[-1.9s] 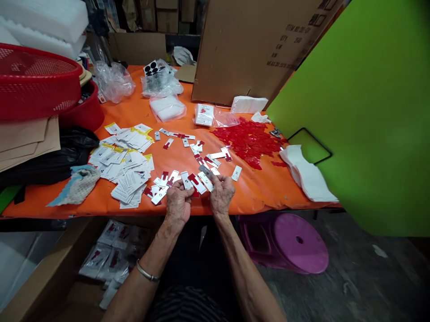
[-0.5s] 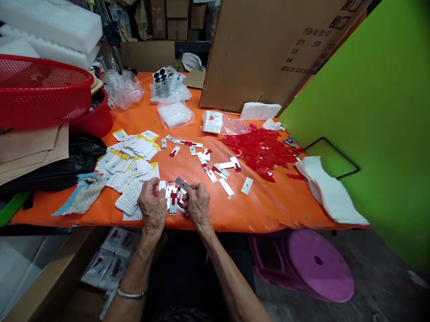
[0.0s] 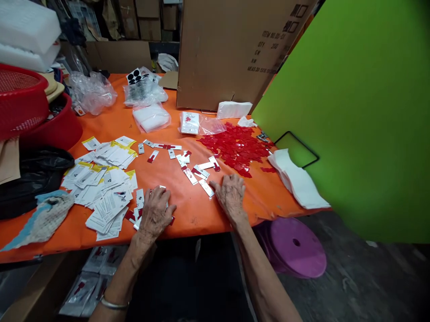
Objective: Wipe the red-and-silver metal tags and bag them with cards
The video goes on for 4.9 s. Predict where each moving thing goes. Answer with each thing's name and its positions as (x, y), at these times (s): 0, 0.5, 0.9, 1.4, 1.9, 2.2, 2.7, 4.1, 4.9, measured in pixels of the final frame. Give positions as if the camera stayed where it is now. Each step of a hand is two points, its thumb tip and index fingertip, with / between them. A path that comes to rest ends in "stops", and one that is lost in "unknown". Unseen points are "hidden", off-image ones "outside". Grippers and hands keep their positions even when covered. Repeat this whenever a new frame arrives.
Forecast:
pile of red-and-silver metal tags: (142, 209) (146, 205) (146, 205) (146, 205) (146, 205) (146, 205) (146, 205) (146, 205) (152, 207)
red-and-silver metal tag: (217, 190) (208, 193) (207, 199) (206, 206) (203, 203) hidden hidden hidden hidden
left hand: (171, 202)/(173, 196) (180, 183)/(186, 180) (183, 181)/(190, 174) (194, 190)/(199, 182) (194, 190)/(203, 183) (194, 194)/(200, 191) (193, 202)/(200, 198) (167, 199)/(166, 193) (168, 195)/(170, 192)
right hand: (214, 181)/(221, 183) (198, 190)/(205, 188) (205, 195)/(203, 191) (211, 190)/(209, 185) (205, 207)/(206, 204) (198, 201)/(195, 200) (200, 178)/(203, 176) (205, 198)/(206, 199) (186, 202)/(188, 199)

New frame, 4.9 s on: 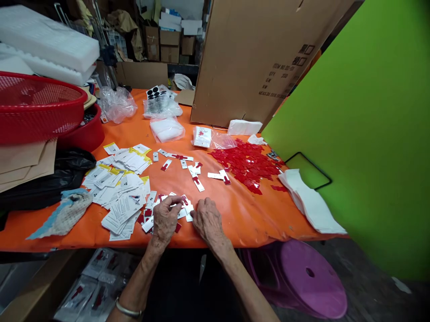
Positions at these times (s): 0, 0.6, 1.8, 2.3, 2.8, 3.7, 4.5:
red-and-silver metal tag: (215, 175) (215, 175) (215, 175) (215, 175) (215, 175) (193, 168) hidden
red-and-silver metal tag: hidden hidden (237, 198) (224, 198) (224, 198) (224, 198) hidden
left hand: (180, 203)/(181, 199) (190, 209)/(195, 204) (203, 201)/(206, 190) (204, 203)/(206, 195) (205, 204)/(206, 194) (161, 166)/(164, 152) (167, 162)/(171, 156)
right hand: (195, 211)/(197, 208) (185, 174)/(187, 169) (241, 198)/(241, 192) (228, 185)/(227, 182) unknown

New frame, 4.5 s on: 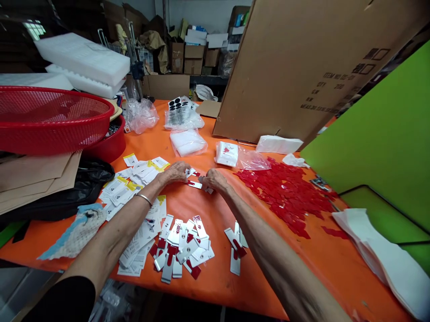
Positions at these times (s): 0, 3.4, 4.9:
pile of red-and-silver metal tags: (182, 245) (182, 245) (194, 193)
small bunch of metal tags: (194, 178) (212, 149) (212, 149)
left hand: (185, 181)/(190, 173) (161, 279)/(168, 256) (183, 232)/(183, 211)

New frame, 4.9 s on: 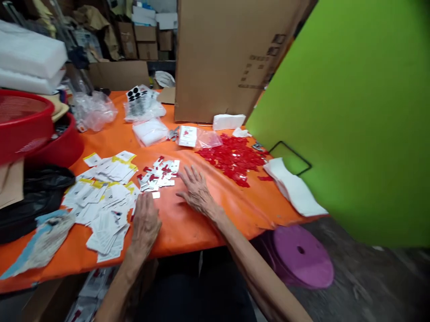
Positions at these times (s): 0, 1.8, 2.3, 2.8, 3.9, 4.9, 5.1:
pile of red-and-silver metal tags: (159, 175) (170, 181) (172, 186) (166, 188) stops
small translucent plastic bag: hidden hidden hidden hidden (232, 256) (207, 277) (205, 251)
left hand: (156, 210)/(153, 193) (184, 182)/(182, 170) (165, 180)/(158, 174) (186, 198)/(177, 181) (188, 239)/(178, 230) (201, 272)/(193, 296) (193, 261)/(190, 279)
right hand: (181, 190)/(181, 173) (290, 203)/(288, 207) unknown

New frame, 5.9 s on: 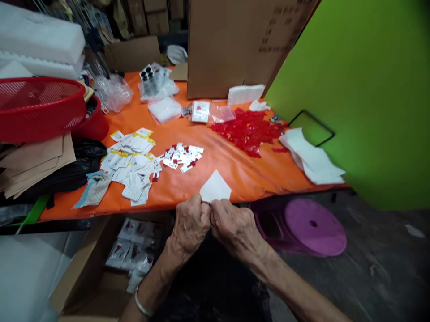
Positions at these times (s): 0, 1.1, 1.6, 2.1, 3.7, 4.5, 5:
small translucent plastic bag: (215, 190) (248, 199) (226, 194) (201, 206) (121, 230) (132, 217) (133, 211)
printed white card: hidden hidden hidden hidden (138, 180) (145, 181) (142, 194)
left hand: (202, 203)/(200, 213) (236, 196)/(241, 199) (260, 206)/(271, 209) (196, 192)/(208, 199) (117, 214)/(118, 212) (135, 202)/(135, 200) (151, 200)/(141, 196)
right hand: (217, 208)/(215, 216) (254, 214)/(236, 201) unknown

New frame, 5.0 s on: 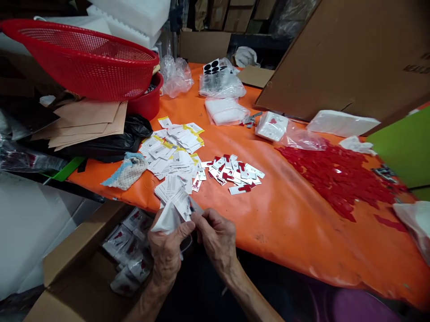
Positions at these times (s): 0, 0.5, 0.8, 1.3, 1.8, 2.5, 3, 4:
small translucent plastic bag: (165, 224) (160, 228) (170, 231) (216, 233) (254, 222) (253, 216) (251, 217) (330, 236)
printed white card: (183, 206) (173, 209) (184, 211) (239, 227) (277, 220) (272, 210) (272, 211) (362, 228)
red-and-silver metal tag: (197, 183) (198, 184) (215, 225) (244, 235) (275, 219) (271, 210) (270, 209) (349, 225)
small red plastic piece: hidden hidden hidden hidden hidden (365, 214) (378, 218) hidden
left hand: (192, 220)/(179, 207) (174, 215)/(168, 208) (184, 218)/(177, 207) (236, 237)/(231, 223) (279, 225)/(263, 212) (275, 216)/(259, 203) (273, 215)/(258, 203) (357, 233)/(342, 217)
right hand: (195, 214)/(199, 230) (190, 202)/(194, 195) (219, 241)/(208, 230) (244, 224)/(243, 222) (318, 207)/(314, 204) (379, 193)/(374, 201) (389, 210)/(395, 224) unknown

